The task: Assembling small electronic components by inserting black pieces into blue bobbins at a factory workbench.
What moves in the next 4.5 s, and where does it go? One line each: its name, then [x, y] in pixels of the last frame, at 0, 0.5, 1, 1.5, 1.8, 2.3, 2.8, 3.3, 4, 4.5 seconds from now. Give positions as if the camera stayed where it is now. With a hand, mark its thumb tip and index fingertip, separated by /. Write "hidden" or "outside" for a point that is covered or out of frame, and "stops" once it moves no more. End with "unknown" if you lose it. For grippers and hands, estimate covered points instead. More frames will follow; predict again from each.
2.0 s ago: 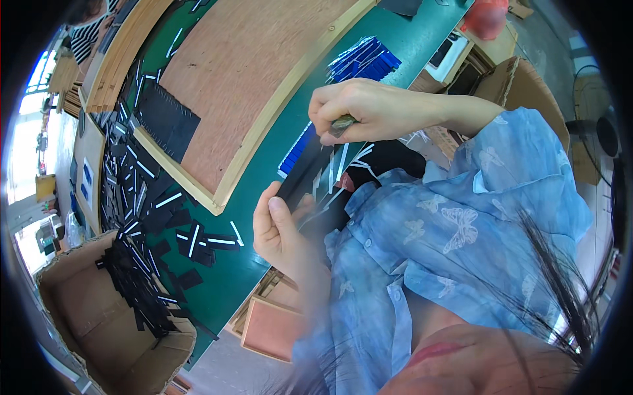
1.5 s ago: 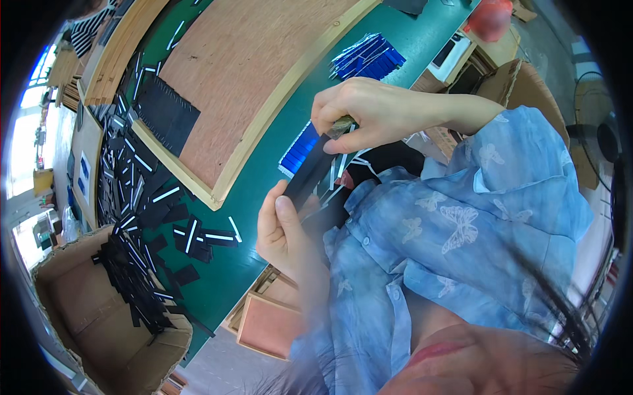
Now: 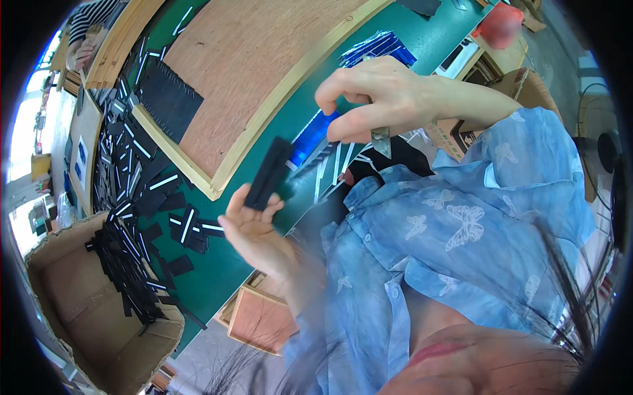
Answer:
small metal blade: [381, 141] [379, 122] [376, 122] [373, 125] [367, 120] [356, 137] [359, 133] [419, 49] [381, 72] [357, 114]
black rectangular card: [268, 174] [307, 153] [305, 155] [304, 156] [300, 148] [305, 157] [307, 154] [280, 165] [269, 173] [264, 177]
blue solar cell strip: [313, 161] [318, 159] [315, 160] [315, 162] [314, 158] [314, 158] [316, 156] [383, 66] [359, 66] hidden
left hand: [218, 220]/[244, 187] [234, 200]/[277, 162] [236, 200]/[276, 163] [237, 199]/[277, 163] [269, 179]/[282, 163] [272, 179]/[279, 165] [269, 177]/[281, 164] [245, 194]/[253, 174] [234, 206]/[245, 185] [224, 216]/[243, 190]
right hand: [357, 131]/[341, 131] [359, 140]/[342, 125] [356, 142]/[340, 126] [356, 146]/[338, 129] [352, 147]/[332, 131] [353, 150]/[337, 135] [354, 144]/[339, 131] [410, 62]/[399, 47] [367, 87]/[357, 72] [347, 114]/[330, 106]

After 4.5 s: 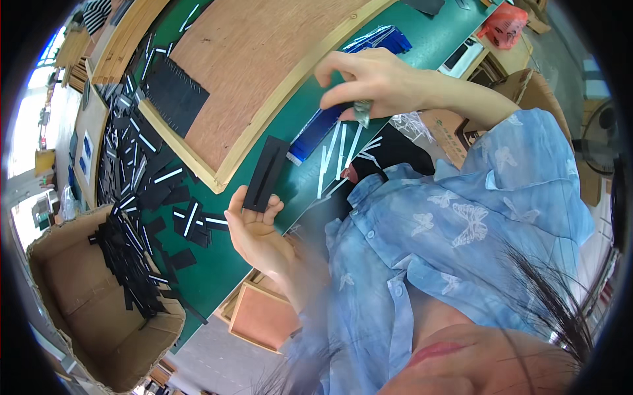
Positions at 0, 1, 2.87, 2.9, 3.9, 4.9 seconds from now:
small metal blade: [362, 112] [377, 122] [364, 143] [364, 144] [358, 149] [306, 115]
black rectangular card: [266, 175] [304, 155] [308, 159] [309, 159] [306, 159] [303, 179]
blue solar cell strip: [316, 132] [313, 161] [314, 161] [314, 161] [307, 163] [306, 181]
left hand: [224, 215]/[244, 188] [240, 198]/[279, 164] [271, 179]/[278, 163] [271, 179]/[278, 163] [267, 178]/[275, 162] [278, 185]/[278, 168]
right hand: [351, 111]/[335, 103] [356, 140]/[337, 126] [359, 147]/[340, 135] [359, 147]/[340, 135] [355, 151]/[336, 139] [304, 156]/[302, 121]

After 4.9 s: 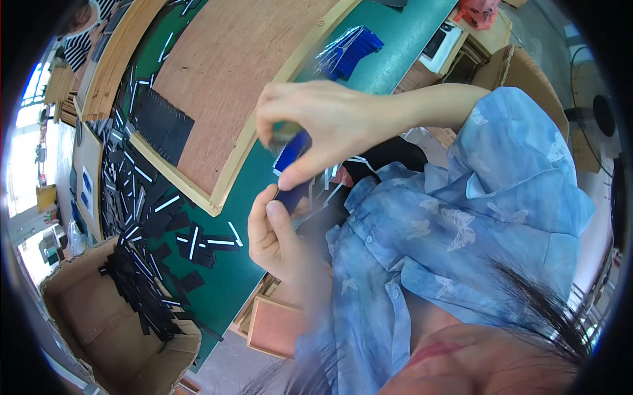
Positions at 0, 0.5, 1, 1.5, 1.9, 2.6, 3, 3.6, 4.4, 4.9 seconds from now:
small metal blade: [285, 132] [300, 102] [193, 123] [188, 121] [219, 217] [311, 89] [286, 86] [330, 106] [359, 142] [355, 128]
black rectangular card: [291, 195] [262, 182] [186, 143] [183, 145] hidden hidden hidden hidden hidden hidden
blue solar cell strip: [294, 196] [262, 182] hidden hidden hidden hidden hidden hidden hidden hidden
black rectangular card: [193, 243] [193, 243] [193, 243] [193, 235] [203, 240] [276, 193] [282, 188] [249, 196] [283, 175] [288, 172]
blue solar cell strip: [291, 153] [291, 153] [291, 153] [291, 153] hidden hidden hidden [301, 144] [300, 182] [299, 175]
white tape backing strip: [193, 243] [193, 243] [193, 243] [194, 235] [203, 239] [276, 192] [278, 188] hidden hidden hidden
left hand: [267, 203]/[267, 186] [234, 207]/[245, 195] [240, 209]/[239, 192] [198, 245]/[186, 240] [220, 227]/[206, 222] [256, 200]/[257, 182] [266, 193]/[265, 177] [225, 227]/[225, 211] [226, 219]/[253, 187] [229, 225]/[262, 184]
right hand: [288, 172]/[282, 138] [280, 153]/[259, 142] [200, 129]/[189, 123] [193, 131]/[182, 126] [215, 230]/[206, 218] [308, 175]/[303, 167] [291, 173]/[284, 163] [330, 126]/[312, 114] [335, 142]/[320, 148] [335, 149]/[313, 138]

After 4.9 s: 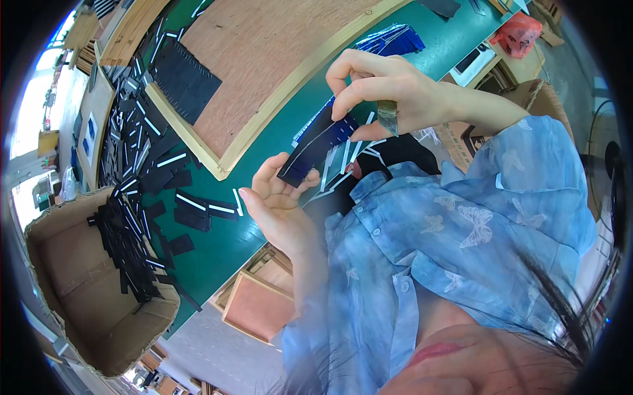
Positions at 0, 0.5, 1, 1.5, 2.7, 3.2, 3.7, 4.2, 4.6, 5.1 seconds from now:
small metal blade: [387, 117] [386, 118] [388, 120] [382, 108] [363, 138] [365, 143] [362, 141] [353, 92] [350, 92] [307, 118]
black rectangular card: [308, 147] [304, 149] [304, 146] [317, 140] [312, 153] [314, 153] [320, 152] [328, 148] [317, 148] [267, 157]
blue solar cell strip: [319, 152] [317, 153] [316, 158] [325, 145] [311, 158] [313, 158] [312, 158] [319, 155] [313, 154] [282, 153]
left hand: [237, 191]/[278, 155] [235, 192]/[276, 156] [239, 187]/[279, 154] [285, 157]/[291, 145] [264, 172]/[276, 158] [267, 169]/[278, 157] unknown
right hand: [361, 134]/[344, 116] [359, 136]/[339, 119] [362, 155]/[338, 133] [364, 144]/[344, 124] [356, 148]/[339, 131] [361, 145]/[344, 130] [359, 146]/[342, 132] [339, 144]/[329, 114] [322, 127]/[340, 115] [284, 172]/[252, 142]

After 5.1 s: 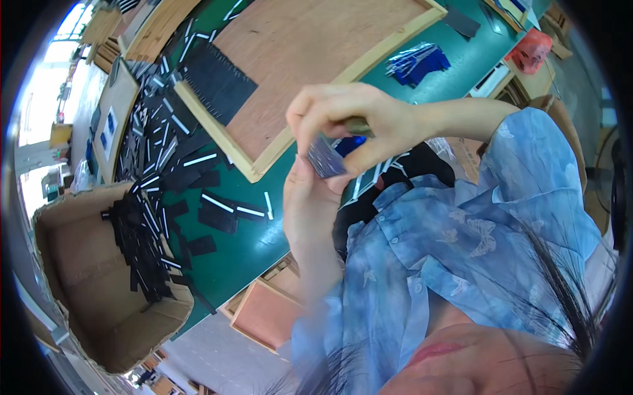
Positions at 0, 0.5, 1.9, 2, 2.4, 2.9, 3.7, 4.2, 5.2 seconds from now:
small metal blade: [357, 125] [243, 94] [332, 156] [337, 154] [331, 177] [367, 92] [416, 155] [397, 106] [422, 131]
black rectangular card: [325, 157] [231, 111] hidden hidden hidden hidden hidden hidden hidden
black rectangular card: [218, 205] [218, 205] [212, 216] [212, 214] [306, 206] [326, 172] [300, 167] [305, 169] [353, 151]
blue solar cell strip: [349, 145] [349, 145] [349, 145] [349, 145] [349, 145] [349, 145] [349, 145] [365, 130] [362, 157]
white tape backing strip: [218, 203] [218, 203] [214, 216] [213, 213] [300, 207] [326, 171] [418, 180] hidden hidden
left hand: [280, 168]/[317, 142] [261, 196]/[273, 172] [227, 227]/[212, 230] [223, 226]/[212, 228] [337, 192]/[306, 175] [297, 177]/[299, 162] [265, 192]/[269, 178] [272, 194]/[272, 180] [279, 186]/[323, 157]
right hand: [331, 174]/[303, 143] [249, 103]/[239, 94] [329, 161]/[317, 154] [333, 161]/[320, 153] [330, 203]/[315, 181] [352, 175]/[347, 158] [413, 161]/[403, 151] [391, 123]/[377, 108] [397, 146]/[385, 127]

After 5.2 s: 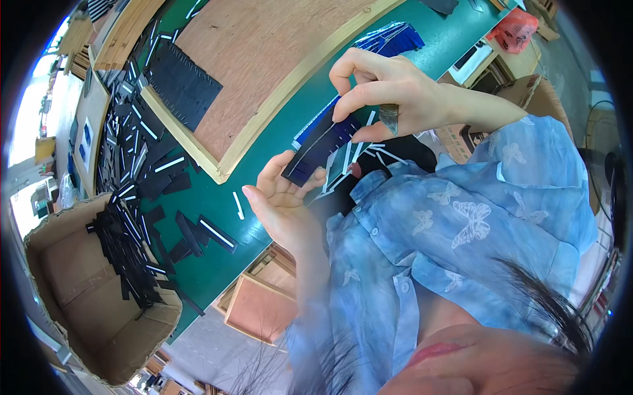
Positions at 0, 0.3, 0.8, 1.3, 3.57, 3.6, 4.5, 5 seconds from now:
small metal blade: [389, 118] [383, 120] [368, 126] [370, 136] [212, 91] [214, 94] [211, 93] [273, 146]
black rectangular card: [311, 146] [311, 145] [312, 153] [311, 155] [208, 108] [210, 110] [199, 115] hidden
black rectangular card: [217, 234] [217, 234] [217, 234] [217, 234] [217, 234] [217, 234] [215, 230] [239, 201]
left hand: [240, 189]/[285, 153] [240, 189]/[284, 152] [273, 170]/[285, 157] [266, 171]/[280, 157] [229, 186]/[252, 155] [236, 184]/[251, 157] [228, 238]/[214, 243] [221, 226]/[221, 211]
right hand: [362, 136]/[345, 117] [360, 139]/[338, 119] [355, 150]/[344, 131] [354, 154]/[341, 133] [229, 113]/[213, 100] [227, 103]/[212, 92] [214, 107]/[204, 95] [279, 194]/[271, 166]

